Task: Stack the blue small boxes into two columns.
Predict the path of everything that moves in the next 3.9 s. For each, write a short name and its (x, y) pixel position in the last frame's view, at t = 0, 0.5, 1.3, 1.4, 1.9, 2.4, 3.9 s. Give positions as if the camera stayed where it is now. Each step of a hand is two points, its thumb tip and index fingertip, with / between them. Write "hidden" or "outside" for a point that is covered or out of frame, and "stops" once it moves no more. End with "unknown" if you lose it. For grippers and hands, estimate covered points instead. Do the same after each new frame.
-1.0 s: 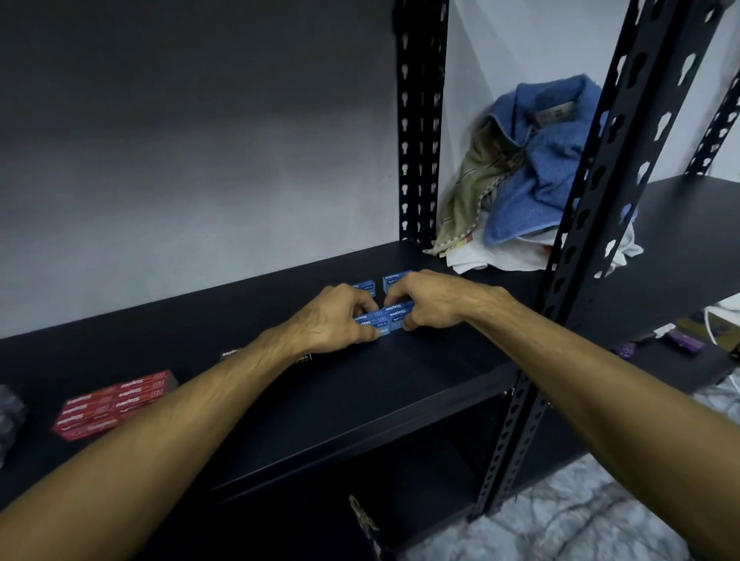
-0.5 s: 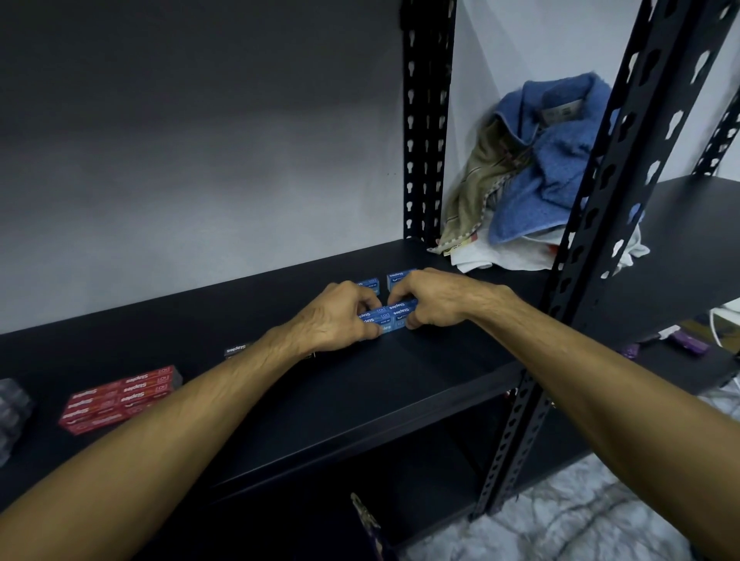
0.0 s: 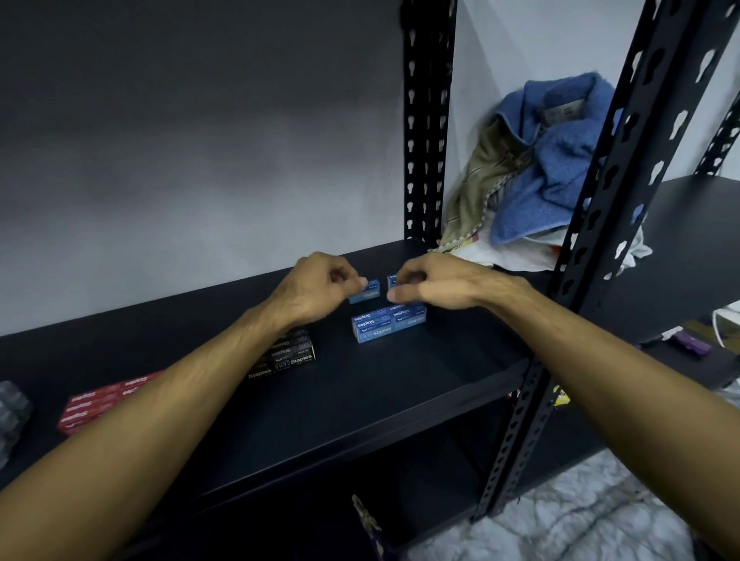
small blue staples box: (365, 290) (366, 291) (361, 308) (362, 308) (368, 309) stops
small blue staples box: (397, 282) (400, 282) (395, 294) (394, 296) (397, 301) stops
left hand: (366, 278)/(360, 283) (366, 279)/(368, 281) (363, 303)/(365, 304) (362, 304)/(365, 305) (363, 307)/(369, 309) (373, 294)/(373, 311) (381, 336)/(377, 314)
right hand: (387, 296)/(395, 286) (407, 264)/(399, 266) (398, 279)/(389, 292) (398, 279)/(387, 293) (405, 289)/(390, 302) (400, 303)/(387, 305) (407, 328)/(384, 311)

